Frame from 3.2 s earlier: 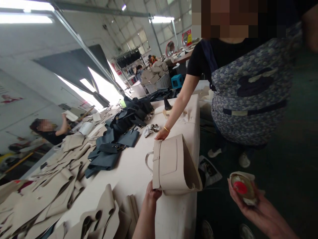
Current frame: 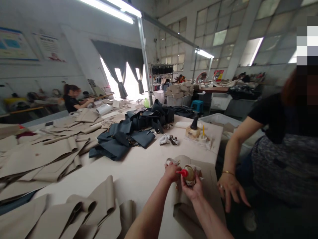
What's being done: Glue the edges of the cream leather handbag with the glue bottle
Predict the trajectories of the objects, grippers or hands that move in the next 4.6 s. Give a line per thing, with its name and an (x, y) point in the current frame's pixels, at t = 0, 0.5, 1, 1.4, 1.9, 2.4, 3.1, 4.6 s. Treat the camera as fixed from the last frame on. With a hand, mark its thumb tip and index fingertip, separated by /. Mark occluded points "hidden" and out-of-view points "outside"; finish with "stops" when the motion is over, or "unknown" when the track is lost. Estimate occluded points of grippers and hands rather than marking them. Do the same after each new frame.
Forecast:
cream leather handbag: (191, 196) (195, 181) (192, 179) (188, 190) (184, 192) (185, 185) (188, 178) hidden
cloth-wrapped glue bottle with red nozzle: (189, 175) (221, 172) outside outside outside outside outside (250, 234)
left hand: (181, 174)/(180, 172) (179, 169)/(178, 166) (176, 173)/(174, 169) (173, 184)/(166, 181) (171, 187)/(166, 186) (171, 182)/(167, 179) (176, 173)/(170, 169) unknown
right hand: (193, 171)/(189, 169) (230, 169)/(222, 165) outside outside outside outside outside (252, 229)/(250, 226)

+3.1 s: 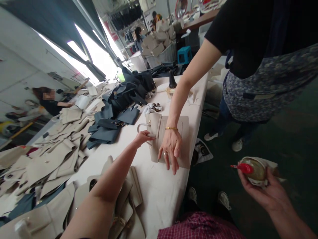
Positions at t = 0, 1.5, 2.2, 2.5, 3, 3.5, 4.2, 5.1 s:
cream leather handbag: (166, 139) hidden (166, 146) (167, 146) (167, 147) (166, 146) (165, 153) (164, 151)
cloth-wrapped glue bottle with red nozzle: (254, 169) (217, 162) (212, 168) (214, 161) (211, 170) (212, 163) stops
right hand: (264, 168)/(252, 162) (218, 159)/(220, 156) (211, 166)/(214, 162) (212, 161)/(215, 158) (211, 170)/(213, 166) (210, 163)/(214, 159) stops

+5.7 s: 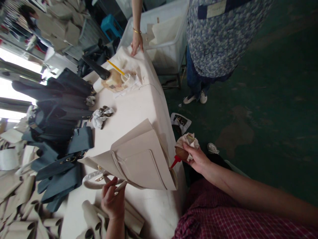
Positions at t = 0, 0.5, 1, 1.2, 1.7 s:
cream leather handbag: (136, 161) (129, 156) (62, 133) outside hidden
cloth-wrapped glue bottle with red nozzle: (185, 149) (186, 143) (196, 136) (181, 138) (148, 141)
left hand: (124, 181)/(121, 186) (114, 174)/(111, 179) outside unknown
right hand: (183, 143)/(186, 140) (184, 141)/(188, 135) (195, 130)/(192, 131) (182, 133)/(178, 137) (149, 137)/(146, 143)

